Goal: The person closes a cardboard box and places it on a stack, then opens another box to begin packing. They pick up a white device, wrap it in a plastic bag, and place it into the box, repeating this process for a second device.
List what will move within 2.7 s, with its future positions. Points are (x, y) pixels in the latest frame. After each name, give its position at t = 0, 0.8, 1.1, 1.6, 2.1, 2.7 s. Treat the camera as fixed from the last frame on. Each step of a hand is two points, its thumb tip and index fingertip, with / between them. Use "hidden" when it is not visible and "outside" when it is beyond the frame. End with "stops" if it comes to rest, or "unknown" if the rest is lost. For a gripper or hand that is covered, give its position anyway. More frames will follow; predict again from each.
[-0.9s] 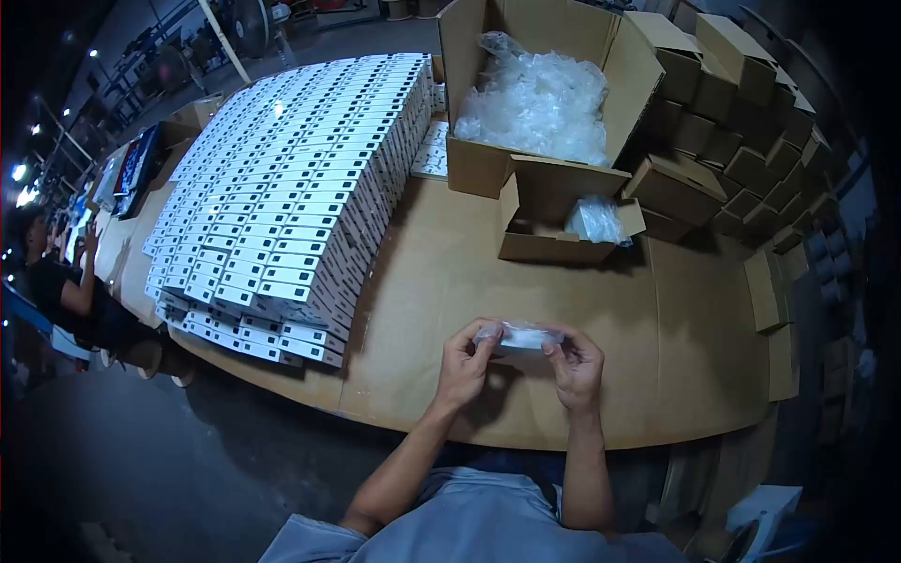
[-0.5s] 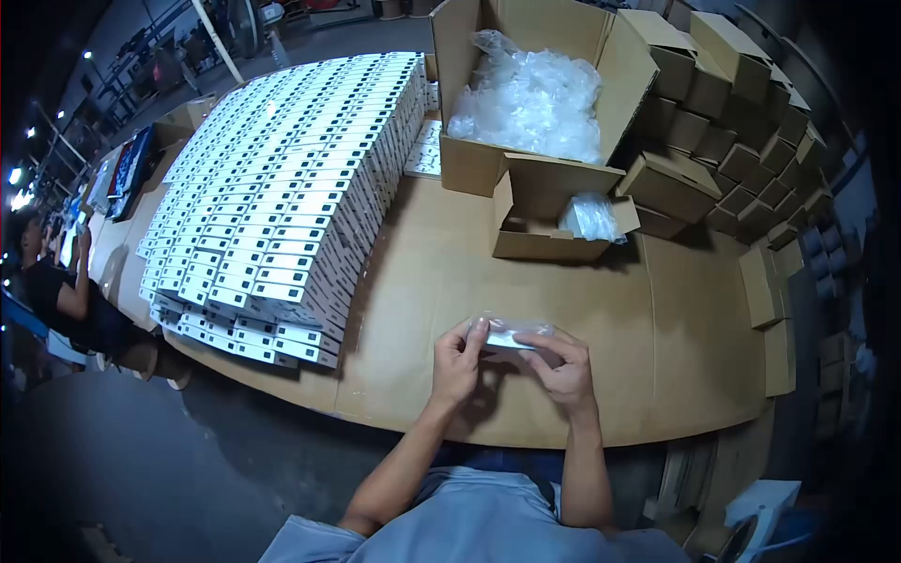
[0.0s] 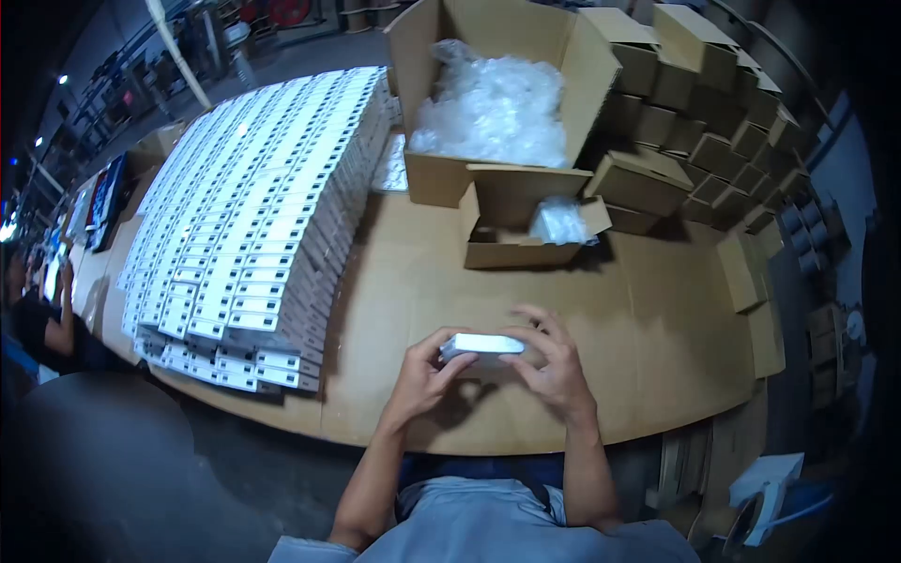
white device in clear plastic bag: (486, 343) (545, 216) (535, 218) (530, 229) stops
small white devices: (389, 182) (389, 182) (389, 182) (398, 156) (401, 221) (467, 311)
left hand: (471, 355)/(473, 339) (396, 193)/(390, 184) (394, 189)/(391, 166) (393, 170)/(403, 162) (399, 245)/(395, 203) (480, 339)/(473, 287)
right hand: (508, 357)/(506, 332) (550, 232)/(558, 219) (538, 225)/(546, 222) (541, 236)/(545, 229) (531, 244)/(545, 216) (503, 309)/(478, 304)

